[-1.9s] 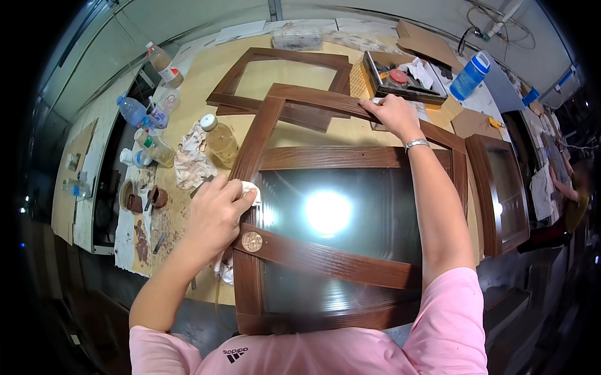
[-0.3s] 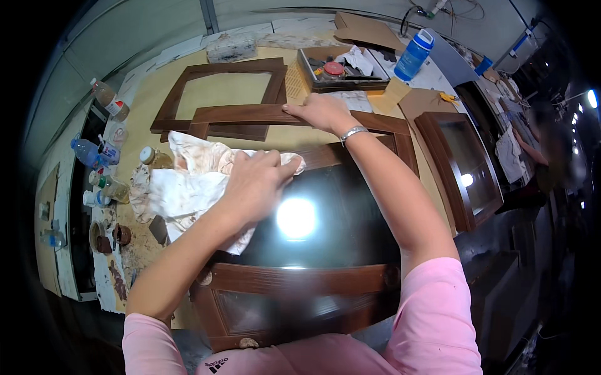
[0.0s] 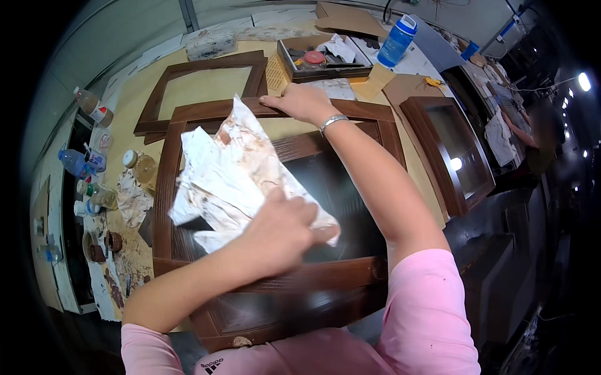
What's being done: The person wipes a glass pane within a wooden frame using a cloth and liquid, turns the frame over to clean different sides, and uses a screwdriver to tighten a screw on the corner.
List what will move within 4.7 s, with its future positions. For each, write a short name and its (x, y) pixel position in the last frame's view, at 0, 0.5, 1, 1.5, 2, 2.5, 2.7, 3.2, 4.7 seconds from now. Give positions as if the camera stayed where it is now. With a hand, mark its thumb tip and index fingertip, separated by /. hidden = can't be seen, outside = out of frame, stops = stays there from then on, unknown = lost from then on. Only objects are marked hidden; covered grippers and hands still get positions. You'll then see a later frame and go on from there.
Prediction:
wooden door frame with glass pane: (277, 183) (279, 186) (285, 187) (277, 188) (281, 185) (278, 189) (287, 183) (286, 182) (238, 167)
stained white wiping cloth: (239, 183) (280, 199) (276, 203) (227, 210) (210, 235) (238, 197) (180, 168) (172, 207) (132, 267)
left hand: (303, 245)/(335, 238) (350, 263)/(370, 259) (330, 274)/(362, 262) (257, 289)/(286, 272) (304, 259)/(332, 242) (311, 235)/(339, 221) (207, 221)/(241, 214) (190, 260)/(220, 255) (131, 198)/(140, 189)
right hand: (263, 102)/(292, 110) (262, 102)/(290, 108) (263, 103)/(287, 108) (263, 102)/(293, 112) (263, 102)/(294, 112) (262, 104)/(292, 110) (264, 101)/(294, 109) (268, 103)/(299, 111) outside/(342, 10)

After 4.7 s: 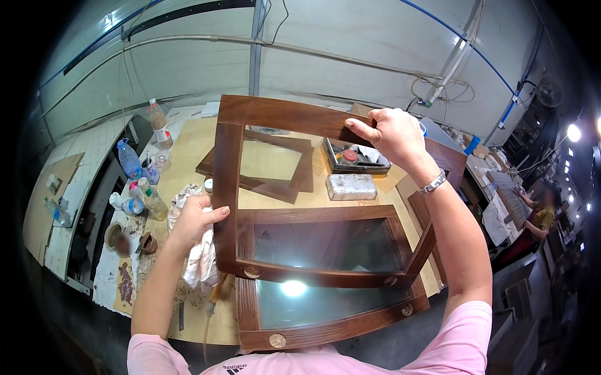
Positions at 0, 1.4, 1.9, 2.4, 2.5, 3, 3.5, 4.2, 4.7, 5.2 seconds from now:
wooden door frame with glass pane: (333, 202) (324, 265) (324, 266) (320, 267) (320, 265) (322, 260) stops
stained white wiping cloth: (200, 258) (247, 249) (246, 256) (235, 278) (225, 279) (205, 280) (199, 270) (208, 270) stops
white-capped bottle of yellow liquid: (209, 192) (209, 192) (209, 192) (209, 192) (209, 192) (209, 192) (218, 205) (213, 188) (220, 183) (215, 197)
left hand: (228, 209)/(231, 207) (255, 276)/(269, 256) (258, 274)/(269, 258) (246, 283)/(249, 280) (228, 261)/(234, 265) (181, 259)/(196, 252) (180, 251)/(192, 244) (187, 249)/(195, 245) (189, 251)/(197, 246) (186, 256)/(196, 250)
right hand: (344, 123)/(379, 139) (318, 198)/(339, 207) (318, 201)/(339, 208) (317, 201)/(335, 207) (320, 198)/(333, 201) (214, 250)/(207, 241) (211, 200)/(220, 187) (198, 228)/(196, 222) (199, 222)/(201, 217) (194, 211)/(195, 205)

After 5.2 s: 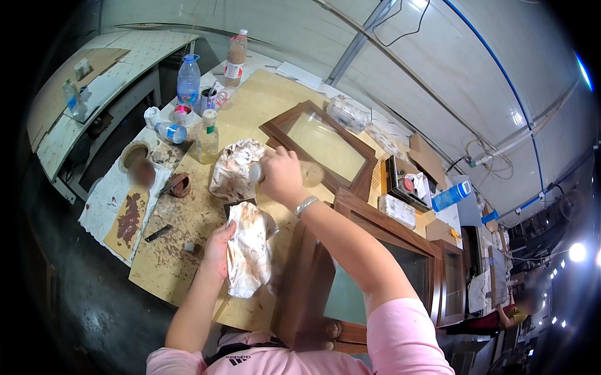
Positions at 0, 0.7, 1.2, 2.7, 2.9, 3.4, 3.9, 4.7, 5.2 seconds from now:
wooden door frame with glass pane: (376, 277) (376, 277) (380, 280) (386, 284) stops
stained white wiping cloth: (249, 249) (267, 240) (321, 218) (329, 234) (332, 216) (328, 228) (324, 250) (328, 250) (331, 254)
left hand: (233, 222)/(247, 219) (263, 215)/(276, 210) (331, 245)/(345, 244) (341, 260)/(358, 259) (342, 238)/(361, 234) (344, 247)/(364, 242) (320, 289)/(345, 285) (326, 285)/(349, 280) (367, 247)/(381, 238)
right hand: (263, 177)/(265, 170) (362, 185)/(369, 184) (385, 210)/(386, 225) (387, 210)/(386, 221) (385, 208)/(384, 221) (386, 209)/(384, 221) (387, 210)/(385, 222) (385, 209)/(385, 222) (401, 212)/(396, 220)

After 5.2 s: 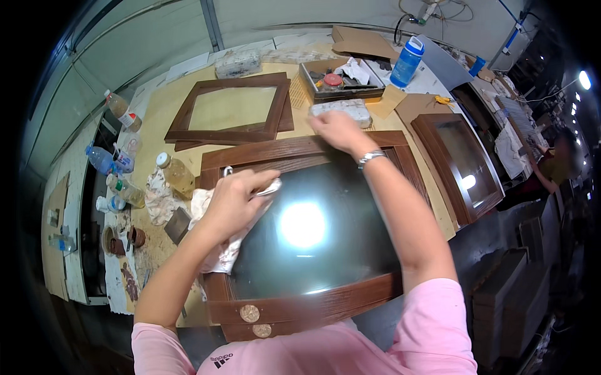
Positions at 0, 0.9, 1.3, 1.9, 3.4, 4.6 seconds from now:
wooden door frame with glass pane: (317, 223) (326, 229) (331, 228) (332, 224) (313, 224) (315, 221)
stained white wiping cloth: (214, 230) (272, 176) (289, 187) (270, 209) (217, 228) (201, 268)
left hand: (263, 195)/(275, 174) (360, 196)/(376, 186) (373, 211)/(393, 197) (289, 278)/(325, 271) (280, 217)/(288, 198) (246, 287)/(260, 259)
right hand: (310, 120)/(321, 130) (364, 134)/(363, 135) (365, 133)/(364, 135) (365, 133)/(364, 135) (368, 131)/(367, 133) (370, 132)/(370, 133)

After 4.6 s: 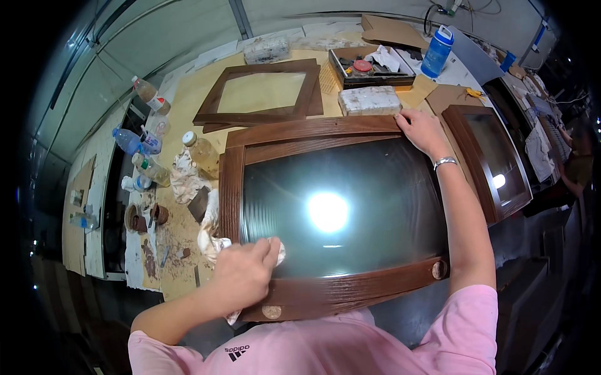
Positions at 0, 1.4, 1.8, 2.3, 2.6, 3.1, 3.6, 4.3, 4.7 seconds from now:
wooden door frame with glass pane: (338, 204) (343, 207) (347, 185) (342, 109) (345, 147) (354, 220) (346, 220) stops
stained white wiping cloth: (216, 244) (218, 213) (198, 209) (162, 219) (184, 206) (201, 229) (191, 260) (236, 260) (224, 230)
left hand: (261, 267)/(277, 239) (234, 175)/(225, 159) (212, 164)/(211, 165) (149, 178)/(134, 162) (158, 187)/(168, 174) (219, 263)/(223, 256) (190, 223)/(177, 217) (287, 270)/(319, 264) (294, 248)/(318, 233)
right hand: (398, 117)/(399, 119) (421, 140)/(425, 135) (447, 106)/(449, 96) (531, 70)/(539, 51) (518, 138)/(529, 131) (477, 249)/(480, 237) (469, 254)/(466, 241) (478, 221)/(480, 204) (437, 170)/(449, 172)

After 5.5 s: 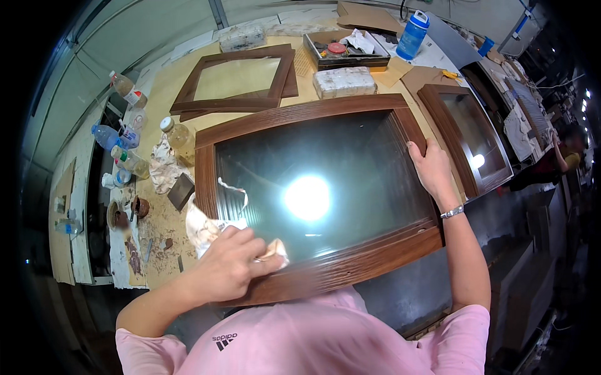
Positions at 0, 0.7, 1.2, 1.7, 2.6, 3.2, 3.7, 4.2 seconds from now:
wooden door frame with glass pane: (317, 187) (320, 188) (316, 188) (314, 188) (347, 188) (341, 188) (331, 191) (323, 206)
stained white wiping cloth: (216, 234) (202, 187) (213, 231) (243, 222) (311, 161) (285, 169) (178, 186) (180, 218)
left hand: (253, 271)/(280, 271) (256, 188)/(284, 183) (246, 269)/(276, 264) (327, 246)/(358, 242) (388, 184)/(411, 187) (355, 223)/(382, 222) (145, 199)/(154, 177) (182, 199)/(188, 190)
right hand: (410, 143)/(426, 147) (411, 144)/(427, 147) (410, 143)/(426, 148) (409, 143)/(426, 143) (423, 129)/(419, 161) (417, 133)/(421, 163) (391, 272)/(395, 243) (405, 267)/(405, 254)

